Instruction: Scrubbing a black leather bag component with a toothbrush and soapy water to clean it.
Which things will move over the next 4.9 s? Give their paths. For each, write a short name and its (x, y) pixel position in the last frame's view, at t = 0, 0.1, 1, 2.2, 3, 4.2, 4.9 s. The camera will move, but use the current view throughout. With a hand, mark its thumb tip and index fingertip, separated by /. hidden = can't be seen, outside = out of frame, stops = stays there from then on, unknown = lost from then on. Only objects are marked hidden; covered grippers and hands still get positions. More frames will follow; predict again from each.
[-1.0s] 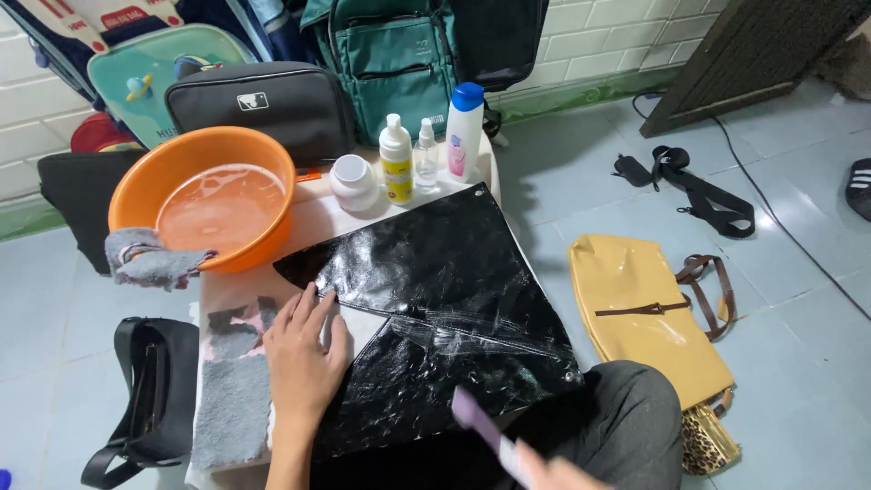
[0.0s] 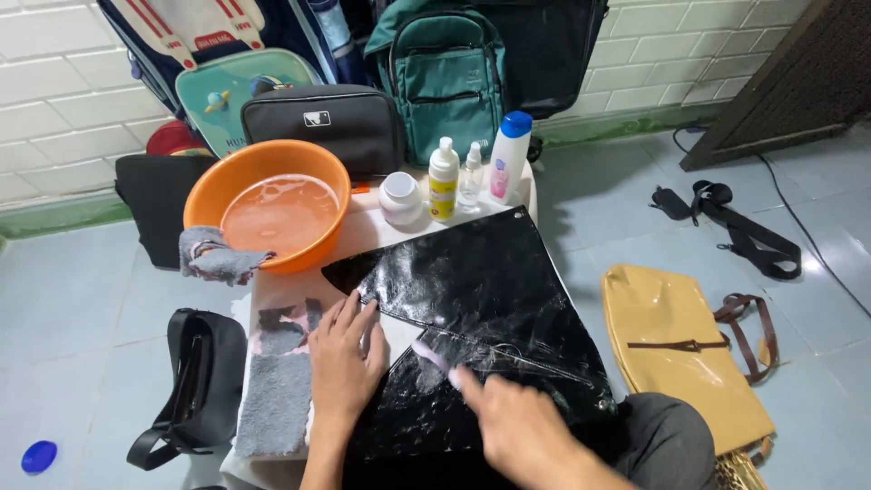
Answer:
purple and white toothbrush: (446, 367) (472, 322) (479, 290) (292, 192) hidden (315, 228) (328, 316)
left hand: (378, 332)/(372, 303) (378, 332)/(372, 303) (376, 333)/(370, 304) (371, 334)/(364, 306) (368, 326)/(360, 298) (348, 339)/(343, 309) (271, 325)/(260, 319)
right hand: (495, 392)/(472, 356) (502, 383)/(484, 340) (508, 316)/(496, 301) (319, 208)/(321, 208) (295, 213)/(301, 214) (348, 265)/(323, 234) (335, 334)/(340, 312)

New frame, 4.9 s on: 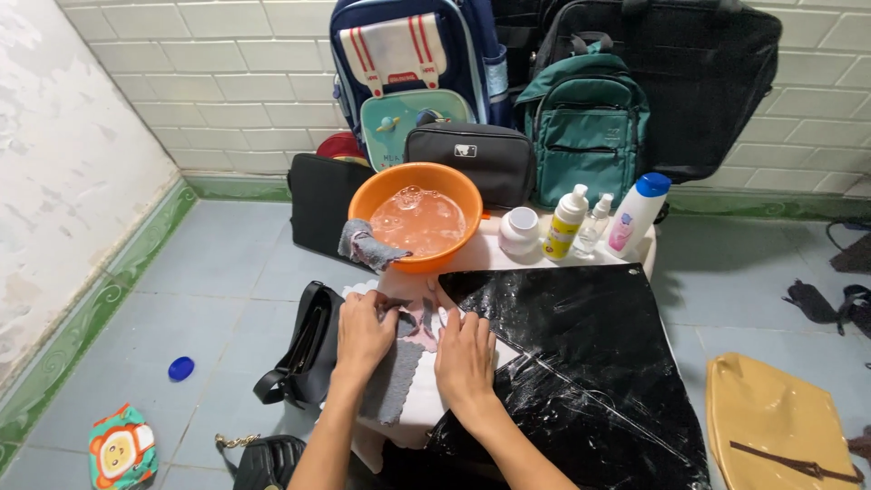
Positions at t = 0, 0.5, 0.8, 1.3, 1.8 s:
purple and white toothbrush: (442, 316) (462, 351) stops
small gray and pink cloth: (406, 320) (460, 294) (522, 375) (526, 294) (468, 301)
left hand: (392, 310)/(384, 303) (449, 298)/(448, 287) (510, 344)/(503, 346) (459, 305)/(459, 287) (439, 312)/(448, 282)
right hand: (443, 333)/(451, 316) (479, 323)/(487, 277) (535, 381)/(510, 361) (520, 312)/(529, 286) (478, 311)/(460, 299)

